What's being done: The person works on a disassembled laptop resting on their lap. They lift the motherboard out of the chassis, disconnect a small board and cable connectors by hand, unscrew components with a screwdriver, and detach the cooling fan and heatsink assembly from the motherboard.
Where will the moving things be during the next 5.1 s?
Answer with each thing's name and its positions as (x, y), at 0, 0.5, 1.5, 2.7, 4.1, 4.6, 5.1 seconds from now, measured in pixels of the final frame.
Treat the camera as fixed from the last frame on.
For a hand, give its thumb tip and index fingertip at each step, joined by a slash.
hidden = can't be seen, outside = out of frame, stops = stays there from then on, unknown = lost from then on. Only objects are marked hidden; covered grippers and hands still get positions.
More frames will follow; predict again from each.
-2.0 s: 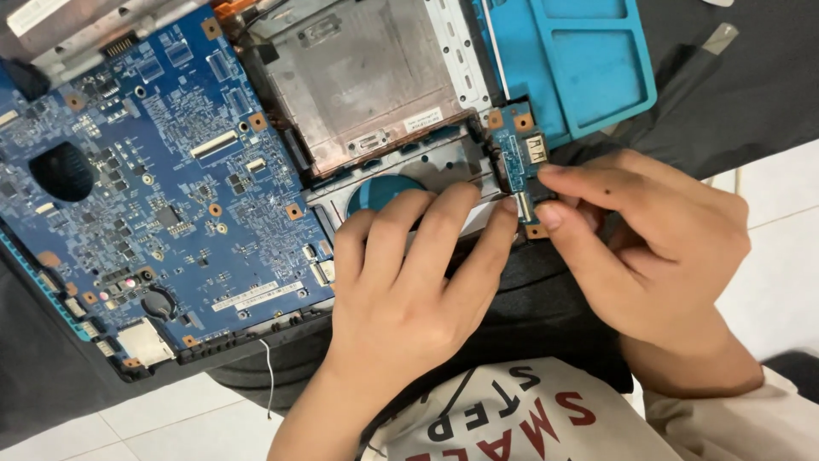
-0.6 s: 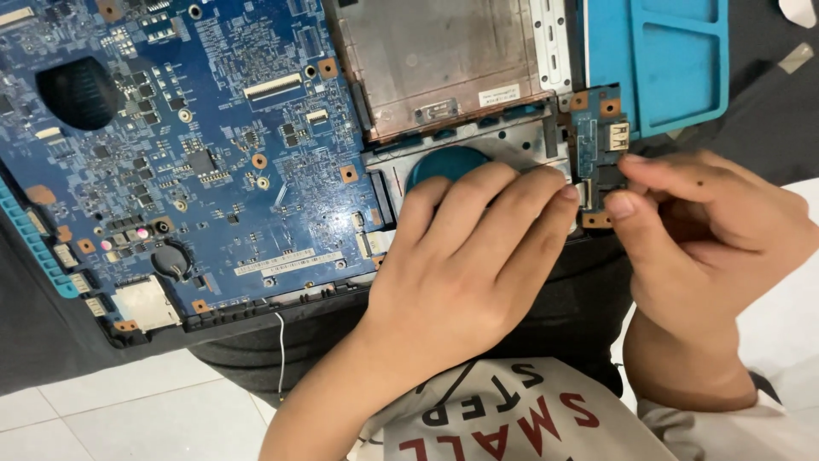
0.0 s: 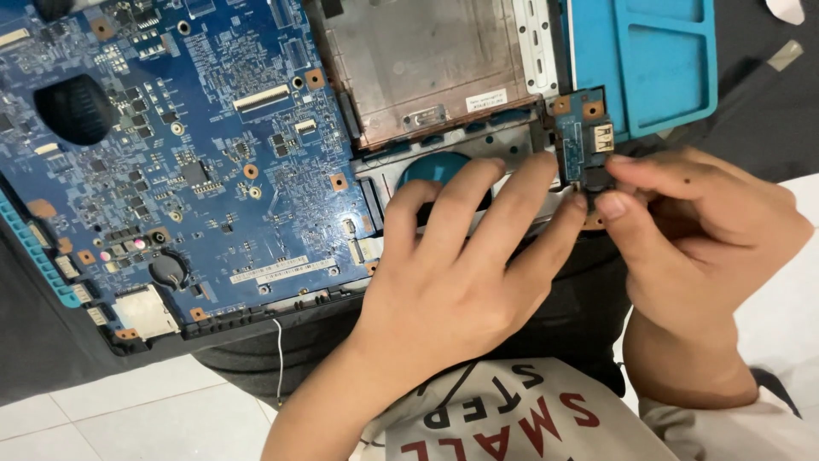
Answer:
small blue USB circuit board: (585, 154) (580, 153) (589, 154) (585, 155) (607, 148) (596, 159) (596, 159)
white flat ribbon cable: (479, 223) (482, 219) (444, 234) (524, 215) (473, 231) stops
left hand: (545, 238)/(570, 194) (542, 230)/(558, 195) (580, 232)/(572, 187) (585, 262)/(553, 197) (606, 206)/(593, 100) unknown
right hand: (599, 189)/(622, 156) (601, 187)/(621, 155) (619, 188)/(640, 163) (602, 194)/(628, 156) (646, 184)/(641, 155) (641, 204)/(633, 151) (659, 190)/(658, 143)

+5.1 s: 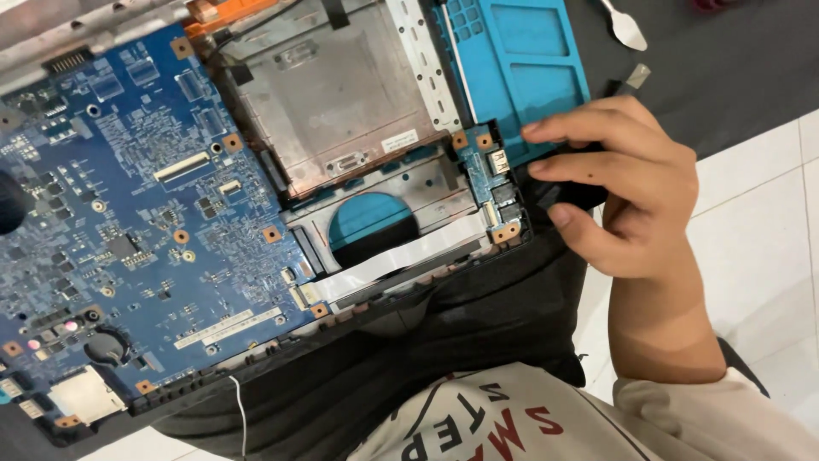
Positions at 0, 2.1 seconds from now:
right hand: (549, 206)/(541, 167) outside

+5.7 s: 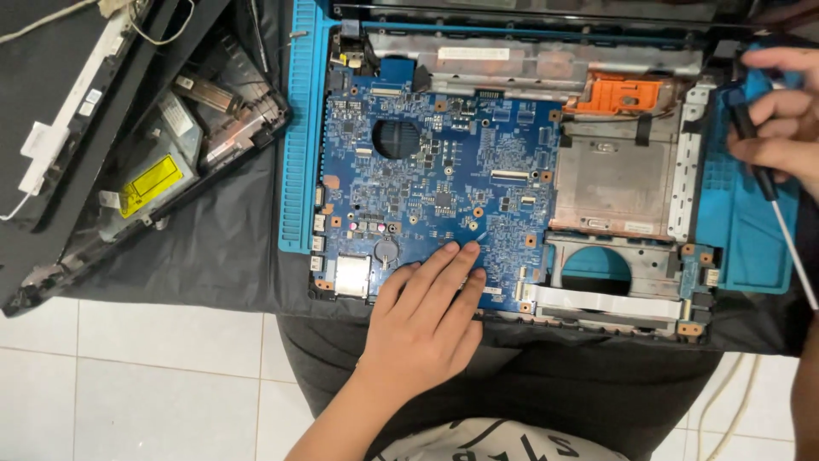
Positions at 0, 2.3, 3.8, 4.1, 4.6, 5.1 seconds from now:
screwdriver with black and blue handle: (765, 183) (774, 140) (409, 64) (385, 64) (382, 55) (376, 63)
black display cable with connector: (421, 77) (421, 77) hidden hidden hidden (368, 51)
left hand: (470, 313)/(475, 276) (315, 66)/(322, 53) (335, 87)/(322, 69) (339, 88)/(325, 60) (316, 55)/(308, 32) (312, 73)/(303, 64)
right hand: (742, 144)/(751, 80) (756, 107)/(761, 106) (383, 83)/(377, 61) (371, 76)/(364, 65) (393, 46)/(356, 39) (360, 51)/(335, 43)

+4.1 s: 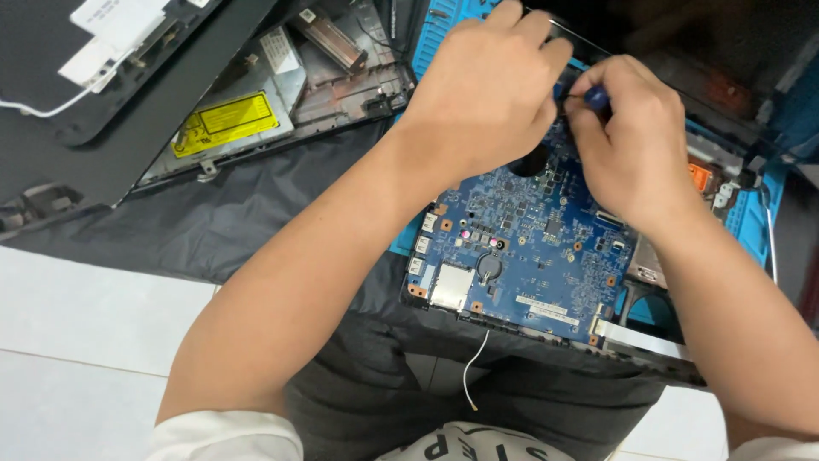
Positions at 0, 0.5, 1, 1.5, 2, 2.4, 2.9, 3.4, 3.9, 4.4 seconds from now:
screwdriver with black and blue handle: (599, 100) (592, 92) (609, 96) (601, 103) (590, 103) (592, 100) (585, 113) (589, 119) (584, 107) (567, 117)
black display cable with connector: hidden hidden (566, 83) (545, 99) (538, 105) (540, 116) (536, 111) stops
left hand: (538, 98)/(544, 70) (530, 61)/(539, 40) (514, 74)/(510, 63) (514, 91)/(540, 81) (520, 104)/(511, 88) (537, 120)/(528, 102) (522, 107)/(515, 108) (519, 106)/(509, 109) (525, 101)/(514, 99) (518, 108)/(510, 103)
right hand: (574, 103)/(579, 92) (599, 89)/(588, 68) (593, 80)/(589, 63) (548, 125)/(558, 93) (544, 129)/(553, 98) (545, 138)/(553, 103) (551, 120)/(557, 106) (558, 121)/(551, 112) (552, 114)/(553, 98) (547, 127)/(549, 110)

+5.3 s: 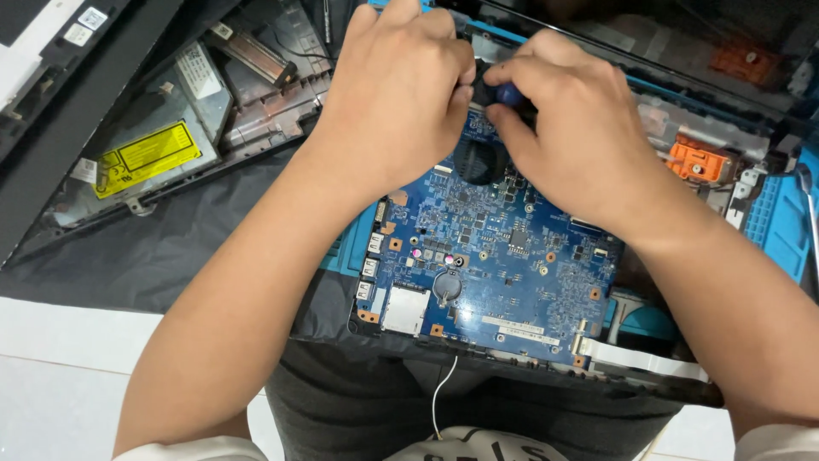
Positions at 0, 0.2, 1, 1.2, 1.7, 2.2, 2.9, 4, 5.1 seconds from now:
screwdriver with black and blue handle: (514, 96) (516, 111) (516, 107) (516, 101) (515, 98) (529, 95) (540, 103) (533, 114) (529, 121)
black display cable with connector: (481, 90) (480, 94) (482, 98) (484, 98) (485, 98) (478, 99) (480, 97) (480, 110) (473, 106)
left hand: (458, 78)/(461, 71) (454, 90)/(467, 69) (459, 91)/(466, 89) (464, 91)/(454, 89) (470, 83)/(466, 84) (461, 122)/(461, 92) (459, 113)/(453, 97) (463, 95)/(458, 87) (457, 116)/(464, 93)
right hand: (493, 110)/(491, 80) (501, 121)/(497, 94) (512, 111)/(513, 102) (507, 108)/(509, 97) (507, 102)/(511, 95) (501, 115)/(507, 100) (495, 127)/(499, 97) (509, 114)/(504, 106) (489, 133)/(497, 106)

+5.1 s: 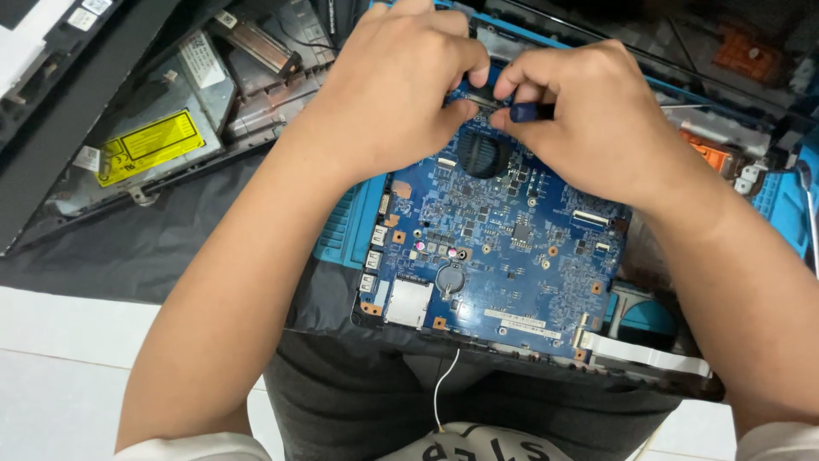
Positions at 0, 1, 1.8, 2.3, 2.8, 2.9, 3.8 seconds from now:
screwdriver with black and blue handle: (537, 111) (525, 108) (689, 320) outside (775, 303) (776, 304) (742, 299)
black display cable with connector: (481, 95) (466, 88) (476, 77) (485, 85) (491, 89) (495, 89) hidden
left hand: (465, 106)/(472, 82) (425, 47)/(429, 39) (454, 74)/(436, 51) (465, 77)/(441, 59) (479, 107)/(457, 97) (484, 110)/(462, 100) (505, 207)/(461, 171)
right hand: (497, 123)/(505, 95) (473, 120)/(487, 97) (628, 271)/(613, 249) outside outside outside outside/(807, 343)

